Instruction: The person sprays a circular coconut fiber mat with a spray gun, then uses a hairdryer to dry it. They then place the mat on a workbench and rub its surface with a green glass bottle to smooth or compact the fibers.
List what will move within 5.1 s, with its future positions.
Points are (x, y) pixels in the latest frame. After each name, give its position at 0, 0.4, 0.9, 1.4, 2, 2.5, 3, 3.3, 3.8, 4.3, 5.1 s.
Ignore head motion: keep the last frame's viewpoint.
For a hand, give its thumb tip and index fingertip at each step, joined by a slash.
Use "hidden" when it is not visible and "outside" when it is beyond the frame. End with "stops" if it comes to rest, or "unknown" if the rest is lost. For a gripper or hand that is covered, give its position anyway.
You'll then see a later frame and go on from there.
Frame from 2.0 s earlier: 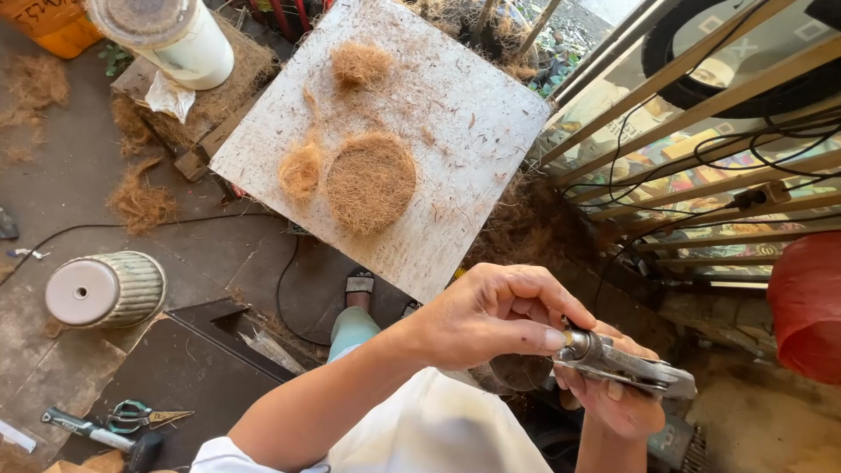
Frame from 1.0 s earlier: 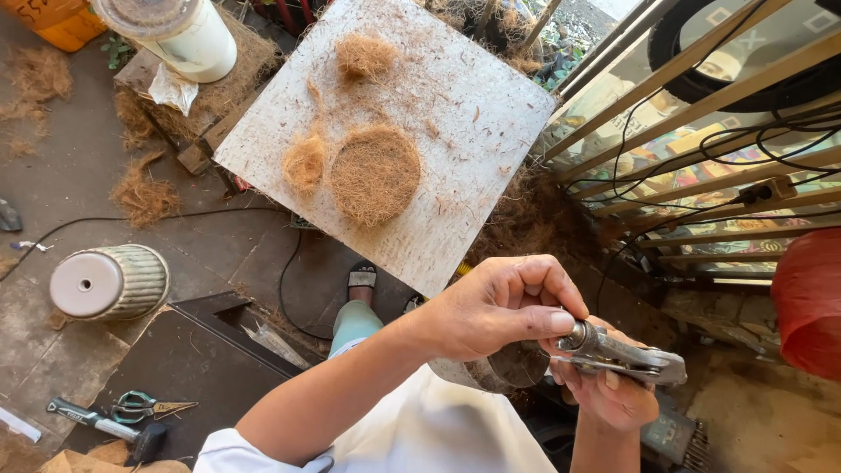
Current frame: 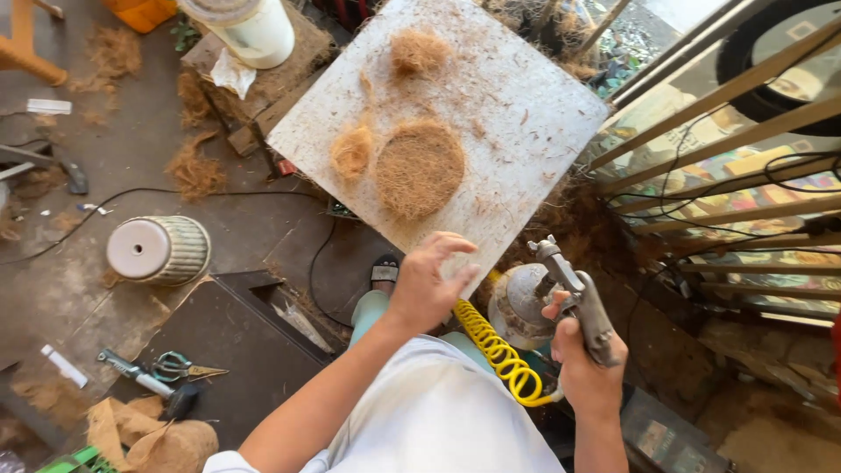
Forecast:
metal spray gun with canister: (559, 292) (479, 280) (387, 256) (371, 235) (374, 231) (331, 205) (313, 187) (339, 200) (345, 209) (317, 168) (350, 210)
loose wispy tuft of coconut fiber: (351, 150) (351, 150) (351, 150) (351, 150) (346, 107) (349, 64) stops
left hand: (476, 266)/(475, 253) (367, 241)/(367, 229) (315, 212)/(319, 196) (316, 179)/(319, 166) (341, 89)/(345, 84) (345, 124)/(353, 142) (316, 76)/(329, 93) (298, 79)/(310, 96) (297, 90)/(307, 106) (298, 100)/(306, 114) (296, 109)/(303, 119)
right hand: (566, 319)/(557, 295) (472, 289)/(476, 290) (378, 255)/(386, 270) (367, 231)/(368, 257) (364, 228)/(378, 235) (318, 202)/(336, 212) (298, 178)/(308, 199) (332, 194)/(341, 210) (340, 202)/(345, 218) (307, 158)/(314, 177) (351, 198)/(363, 216)

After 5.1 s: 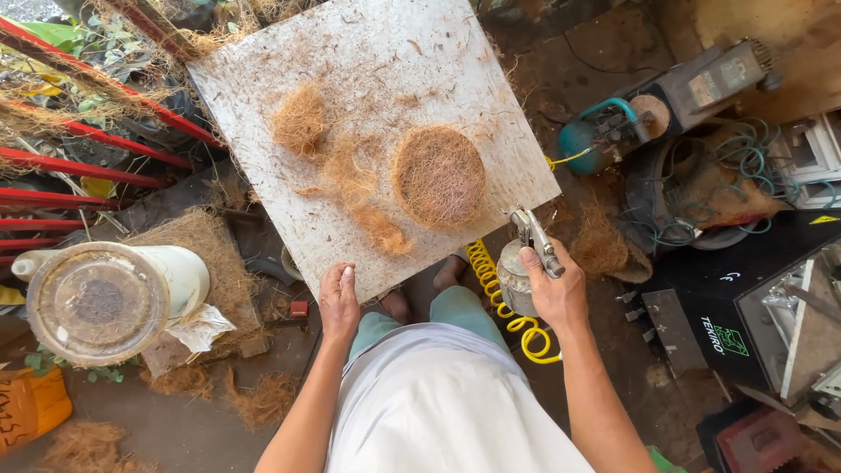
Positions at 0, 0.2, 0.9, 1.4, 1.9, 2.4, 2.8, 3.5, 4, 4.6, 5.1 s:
metal spray gun with canister: (528, 255) (526, 253) (522, 254) (509, 262) (485, 271) (469, 265) (492, 240) (518, 254) (473, 275) (474, 240) (505, 193)
left hand: (348, 270)/(354, 267) (350, 270)/(354, 266) (399, 265)/(391, 240) (426, 270)/(428, 233) (426, 276)/(426, 236) (413, 272)/(406, 236) (396, 278)/(384, 243) (392, 284)/(380, 252) (393, 284)/(381, 252) (388, 287)/(374, 257) (385, 289)/(368, 262)
right hand: (524, 249)/(532, 245) (522, 249)/(530, 247) (516, 250)/(525, 246) (504, 264)/(512, 259) (475, 277)/(485, 266) (455, 271)/(468, 266) (483, 245)/(496, 250) (512, 248)/(524, 264) (461, 279)/(471, 276) (461, 244)/(476, 246) (493, 195)/(511, 200)

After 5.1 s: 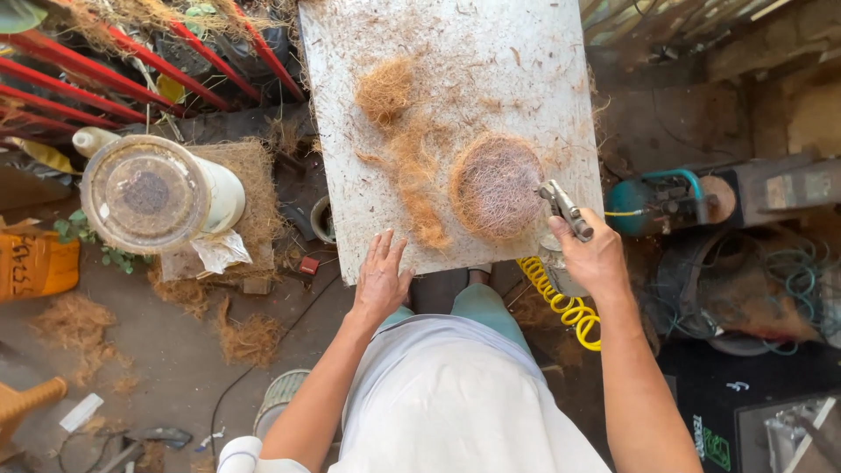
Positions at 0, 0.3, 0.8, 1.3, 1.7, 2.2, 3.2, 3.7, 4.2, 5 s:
metal spray gun with canister: (562, 223) (590, 205) (573, 241) (573, 281) (579, 297) (553, 290) (515, 283) (575, 274) (538, 300) (606, 288)
left hand: (411, 274)/(403, 243) (437, 275)/(425, 247) (480, 275)/(459, 256) (462, 249)/(464, 241) (459, 243)/(464, 238) (450, 247)/(458, 240) (421, 262)/(429, 253) (435, 263)/(438, 253) (453, 248)/(455, 242) (465, 253)/(464, 242)
right hand: (551, 221)/(566, 232) (576, 202)/(592, 218) (565, 246)/(573, 255) (564, 295)/(569, 286) (571, 302)/(579, 297) (547, 293)/(552, 284) (506, 288)/(515, 293) (570, 268)/(579, 281) (531, 305)/(537, 304) (608, 284)/(616, 280)

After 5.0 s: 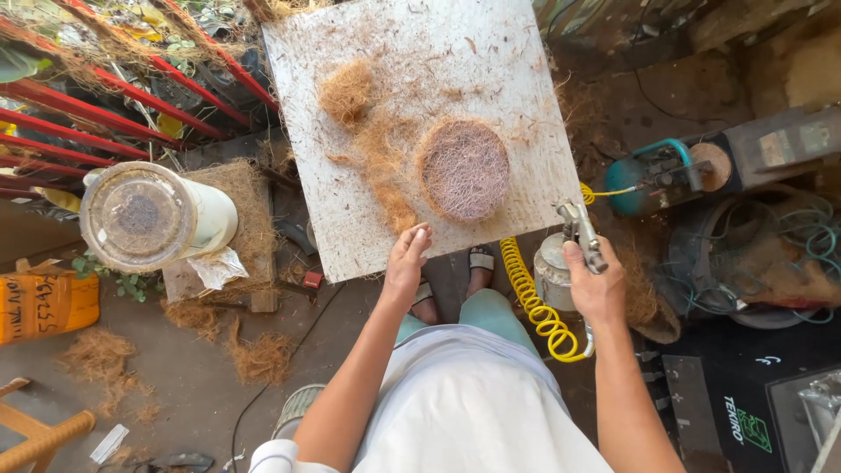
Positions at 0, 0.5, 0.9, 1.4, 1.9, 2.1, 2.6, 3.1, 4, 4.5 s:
metal spray gun with canister: (569, 250) (556, 232) (523, 201) (573, 163) (594, 150) (588, 133) (543, 192) (534, 244) (509, 217) (485, 201)
left hand: (423, 230)/(427, 223) (478, 256)/(473, 217) (474, 257)/(465, 217) (468, 231)/(447, 194) (490, 203)/(466, 182) (462, 190)/(447, 185) (413, 194)/(418, 189) (409, 210)/(420, 206) (405, 183)/(411, 178) (404, 156)/(410, 156)
right hand: (568, 244)/(580, 242) (547, 236)/(560, 238) (510, 205)/(525, 208) (564, 168)/(585, 177) (585, 156)/(592, 158) (579, 140)/(583, 137) (534, 201)/(541, 199) (524, 258)/(529, 248) (503, 223)/(512, 230) (471, 200)/(495, 213)

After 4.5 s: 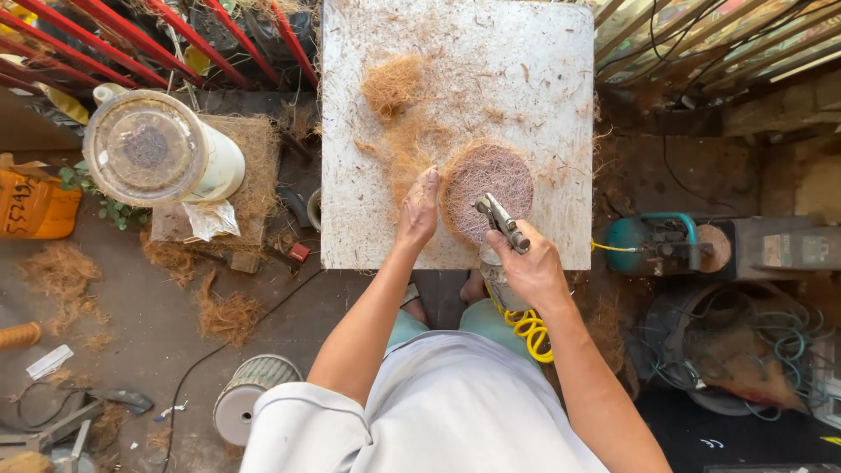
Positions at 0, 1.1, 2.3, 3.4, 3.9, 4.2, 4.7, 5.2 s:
metal spray gun with canister: (502, 236) (570, 281) (551, 307) (584, 278) (476, 309) (456, 312) (430, 290) (417, 273)
left hand: (434, 169)/(438, 169) (416, 234)/(406, 214) (398, 268)/(407, 268) (435, 284)/(443, 278) (402, 245)/(403, 240) (386, 238)/(389, 236) (393, 223)/(391, 228) (404, 218)/(403, 220)
right hand: (489, 233)/(507, 251) (566, 275)/(575, 276) (541, 309)/(549, 308) (575, 289)/(576, 283) (459, 318)/(473, 312) (439, 316)/(452, 314) (413, 292)/(430, 292) (405, 270)/(422, 270)

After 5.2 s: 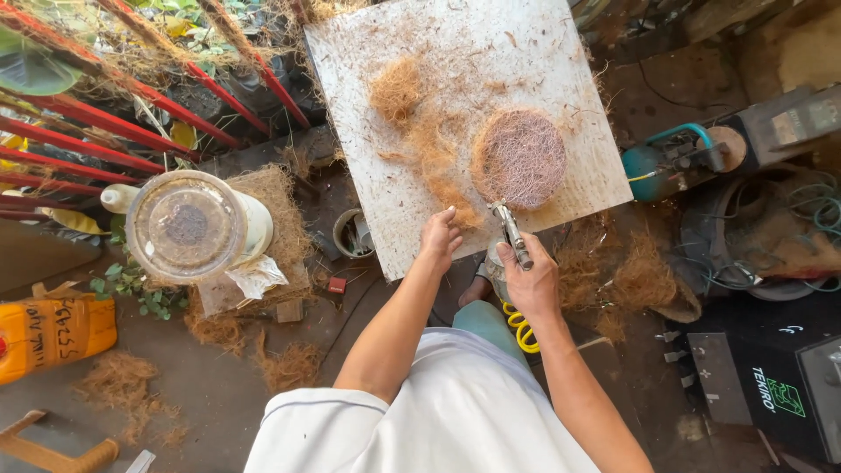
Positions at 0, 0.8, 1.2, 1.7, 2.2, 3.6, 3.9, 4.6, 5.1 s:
metal spray gun with canister: (509, 244) (513, 250) (503, 234) (496, 240) (555, 275) (636, 104) (625, 96) (670, 87) (760, 28)
loose wispy tuft of coconut fiber: (436, 163) (412, 161) (406, 142) stops
left hand: (455, 207)/(451, 211) (399, 179)/(404, 180) (391, 168)/(381, 157) (375, 179)/(352, 172) (413, 244)/(419, 265) (539, 163)/(527, 155) (525, 163)/(513, 157) (545, 140)/(534, 128) outside
right hand: (498, 244)/(510, 241) (508, 252)/(517, 249) (495, 232)/(504, 237) (487, 233)/(500, 246) (550, 274)/(559, 274) (632, 109)/(643, 110) (620, 100)/(634, 100) (663, 82)/(668, 79) (765, 23)/outside

